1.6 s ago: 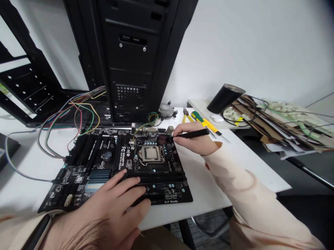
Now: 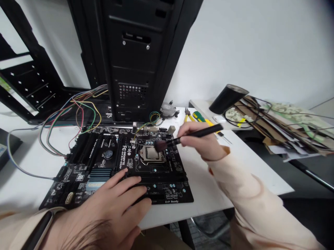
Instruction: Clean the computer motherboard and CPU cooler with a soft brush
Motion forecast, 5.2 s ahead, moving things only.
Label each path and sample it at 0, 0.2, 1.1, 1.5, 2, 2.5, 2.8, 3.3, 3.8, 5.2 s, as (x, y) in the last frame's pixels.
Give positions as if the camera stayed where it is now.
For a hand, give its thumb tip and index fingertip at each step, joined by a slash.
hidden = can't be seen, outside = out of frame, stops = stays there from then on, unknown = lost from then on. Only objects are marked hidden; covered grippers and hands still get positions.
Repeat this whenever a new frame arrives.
black soft-bristle brush: (188, 138) (162, 159) (201, 149) (163, 157) (176, 159) (188, 153) (197, 148) (189, 151) (208, 145) (193, 152)
left hand: (146, 221)/(151, 204) (146, 221)/(152, 203) (146, 219)/(152, 203) (145, 226)/(152, 208) (149, 223)/(153, 209) (145, 224)/(150, 213) (146, 225)/(147, 215) stops
right hand: (177, 139)/(178, 141) (156, 167)/(153, 164) (191, 155)/(199, 157) (156, 163)/(151, 159) (167, 164)/(169, 169) (186, 163)/(196, 160) (183, 153)/(185, 158) (184, 158)/(190, 162) (191, 151)/(199, 154) (186, 159)/(195, 163)

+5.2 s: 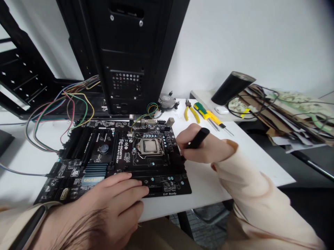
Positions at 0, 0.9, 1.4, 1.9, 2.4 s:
black soft-bristle brush: (192, 144) (193, 143) (203, 136) (152, 175) (156, 177)
left hand: (141, 214)/(144, 208) (139, 215)/(143, 206) (130, 234)/(139, 215) (128, 233)/(134, 213) (127, 229)/(136, 211)
right hand: (184, 152)/(193, 156) (182, 149)/(187, 154) (189, 138)/(194, 143) (128, 187)/(127, 182) (143, 182)/(151, 188)

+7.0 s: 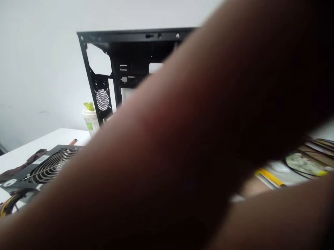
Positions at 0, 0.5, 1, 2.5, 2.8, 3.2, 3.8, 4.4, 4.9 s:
black soft-bristle brush: hidden (227, 172) (241, 185) stops
green and yellow CPU cooler cable with white plug: hidden (191, 159) (191, 159) (190, 163) (190, 164) (189, 164) (190, 164) (198, 152) (188, 158)

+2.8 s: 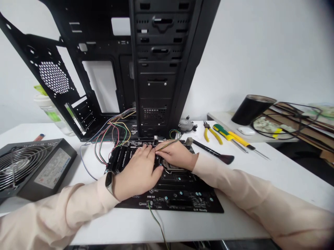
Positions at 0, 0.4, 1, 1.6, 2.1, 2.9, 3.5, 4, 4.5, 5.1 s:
black soft-bristle brush: (212, 151) (212, 151) (212, 151) (212, 151) (212, 151) (215, 154) (214, 144) (192, 157) (187, 159) (194, 148)
green and yellow CPU cooler cable with white plug: (170, 142) (170, 142) (170, 141) (176, 129) (167, 135) (154, 135) (154, 133) (157, 133) (157, 134) (159, 137)
left hand: (160, 166)/(155, 149) (163, 167)/(156, 147) (162, 168)/(156, 148) (159, 164)/(155, 141) (165, 163)/(166, 158) (170, 153)/(163, 160) (165, 150)/(161, 152) (167, 152)/(164, 152) (166, 152)/(164, 154) (167, 157)/(166, 157)
right hand: (155, 151)/(153, 155) (156, 152)/(153, 154) (157, 150)/(154, 155) (165, 139)/(164, 139) (165, 155)/(168, 161) (189, 137)/(194, 141) (204, 138)/(216, 145) (193, 156)/(184, 152) (186, 158)/(179, 153) (190, 149)/(185, 142)

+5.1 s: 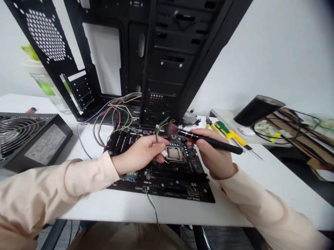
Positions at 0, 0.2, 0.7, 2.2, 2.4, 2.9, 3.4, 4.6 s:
black soft-bristle brush: (201, 139) (193, 150) (206, 138) (226, 130) (238, 118) (222, 122) (220, 124) (168, 128)
green and yellow CPU cooler cable with white plug: (161, 125) (167, 133) (165, 140) (201, 117) (207, 110) (203, 117) (202, 125) (202, 118)
left hand: (169, 146)/(167, 146) (171, 159)/(170, 159) (171, 160)/(174, 149) (163, 172)/(174, 174) (158, 174)/(171, 176) (167, 170)/(173, 176) (167, 173)/(174, 181) (173, 209)/(171, 189)
right hand: (196, 140)/(191, 133) (189, 152)/(179, 145) (201, 139)/(192, 132) (206, 135)/(211, 122) (218, 124)/(224, 112) (211, 126)/(212, 117) (210, 126)/(208, 120) (157, 134)/(159, 137)

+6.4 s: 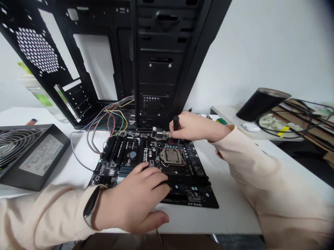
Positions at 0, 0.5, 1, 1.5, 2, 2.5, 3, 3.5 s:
black soft-bristle brush: (175, 128) (166, 133) (177, 123) (171, 131) (190, 121) (187, 122) (186, 120) (187, 118)
left hand: (169, 221)/(168, 196) (168, 219)/(166, 196) (168, 217)/(168, 196) (166, 216)/(167, 196) (166, 215)/(167, 196) (167, 213)/(168, 197) stops
right hand: (174, 133)/(177, 138) (162, 139)/(159, 140) (172, 130)/(171, 132) (168, 140)/(163, 140) (188, 127)/(189, 131) (185, 127)/(186, 131) (181, 125)/(181, 127) (183, 125)/(181, 127)

